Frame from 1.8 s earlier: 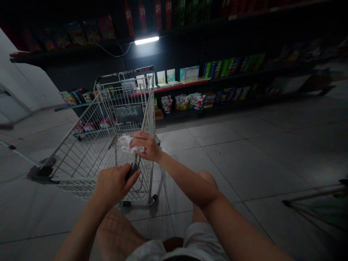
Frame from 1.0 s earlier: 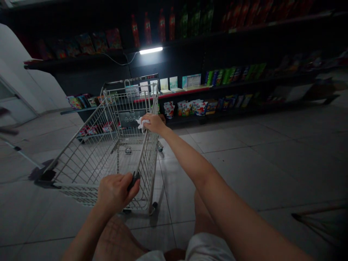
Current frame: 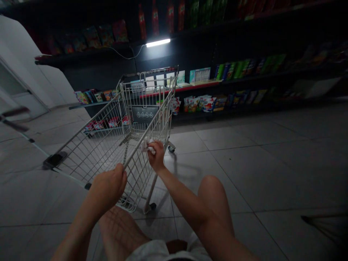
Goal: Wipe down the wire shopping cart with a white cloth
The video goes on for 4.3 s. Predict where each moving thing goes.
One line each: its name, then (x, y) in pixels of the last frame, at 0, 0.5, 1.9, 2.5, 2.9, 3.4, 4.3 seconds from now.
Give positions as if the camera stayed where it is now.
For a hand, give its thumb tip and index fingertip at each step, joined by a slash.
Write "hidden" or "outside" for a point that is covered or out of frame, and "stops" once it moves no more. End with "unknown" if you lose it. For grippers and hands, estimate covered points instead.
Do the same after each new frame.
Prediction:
white cloth: (148, 146) (149, 138) (137, 188) (144, 184) (139, 150) (140, 133) (145, 168)
left hand: (123, 173)/(121, 177) (123, 169)/(119, 173) (119, 164)/(116, 168) (118, 165)/(115, 168) (120, 164)/(116, 167) (119, 164)/(116, 168) (130, 148)/(126, 151)
right hand: (145, 153)/(144, 153) (147, 140)/(146, 134) (135, 189)/(132, 189) (143, 185)/(140, 183) (138, 155)/(136, 148) (143, 139)/(140, 131) (142, 166)/(142, 162)

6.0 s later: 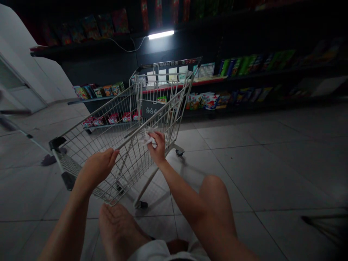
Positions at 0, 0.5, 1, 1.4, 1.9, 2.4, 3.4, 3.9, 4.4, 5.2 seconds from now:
wire shopping cart: (136, 134) (140, 137) (143, 137) (145, 137) (143, 137) (143, 137) (138, 139) (134, 141) (130, 142) (130, 140)
white cloth: (150, 140) (158, 178) (154, 158) (153, 141) (152, 138) (168, 128) (170, 112) (189, 104) (188, 106) (186, 120)
left hand: (118, 153)/(113, 160) (118, 155)/(113, 162) (118, 153)/(113, 161) (128, 140)/(125, 142) (135, 141)/(130, 145) (136, 141)/(131, 145) (131, 144)/(125, 150) unknown
right hand: (149, 143)/(149, 137) (153, 161)/(155, 159) (156, 150)/(157, 150) (152, 144)/(151, 139) (151, 141)/(149, 137) (168, 131)/(167, 127) (169, 115)/(167, 114) (188, 107)/(186, 104) (190, 110)/(187, 106) (185, 127)/(184, 117)

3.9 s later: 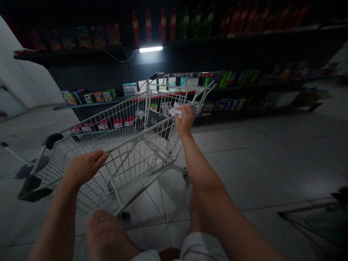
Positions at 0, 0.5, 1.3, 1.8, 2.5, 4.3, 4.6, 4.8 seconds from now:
wire shopping cart: (125, 147) (121, 148) (121, 145) (122, 148) (121, 149) (115, 151) (114, 151) (111, 152)
white cloth: (176, 112) (175, 114) (174, 126) (157, 163) (158, 154) (181, 130) (190, 103) (169, 130)
right hand: (175, 115)/(173, 112) (177, 117)/(174, 113) (173, 133)/(172, 123) (158, 155)/(160, 148) (157, 156)/(158, 147) (182, 130)/(184, 124) (184, 113)/(184, 104) (168, 138)/(164, 132)

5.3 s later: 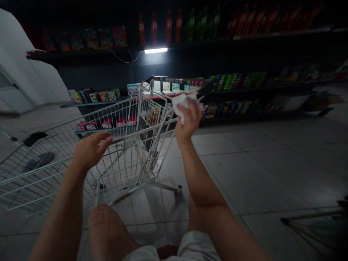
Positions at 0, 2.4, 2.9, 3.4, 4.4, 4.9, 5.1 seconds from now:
wire shopping cart: (109, 149) (76, 162) (76, 162) (92, 154) (97, 148) (93, 147) (94, 147)
white cloth: (183, 104) (144, 152) (132, 126) (158, 108) (170, 104) (135, 105) (132, 111)
right hand: (181, 113)/(176, 106) (144, 142)/(144, 149) (137, 129)/(132, 130) (166, 106)/(158, 105) (175, 99)/(172, 99) (133, 100)/(132, 104) (131, 104)/(131, 109)

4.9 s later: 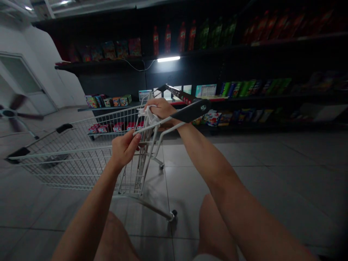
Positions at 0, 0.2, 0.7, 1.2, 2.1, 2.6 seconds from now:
wire shopping cart: (106, 152) (107, 152) (108, 152) (114, 152) (120, 149) (118, 149)
white cloth: (149, 113) (147, 119) (177, 96) (155, 158) (132, 185) (132, 202)
right hand: (148, 109)/(146, 113) (146, 113)/(145, 117) (189, 97)/(184, 93) (159, 144)/(158, 137) (134, 175)/(130, 176) (134, 196)/(133, 197)

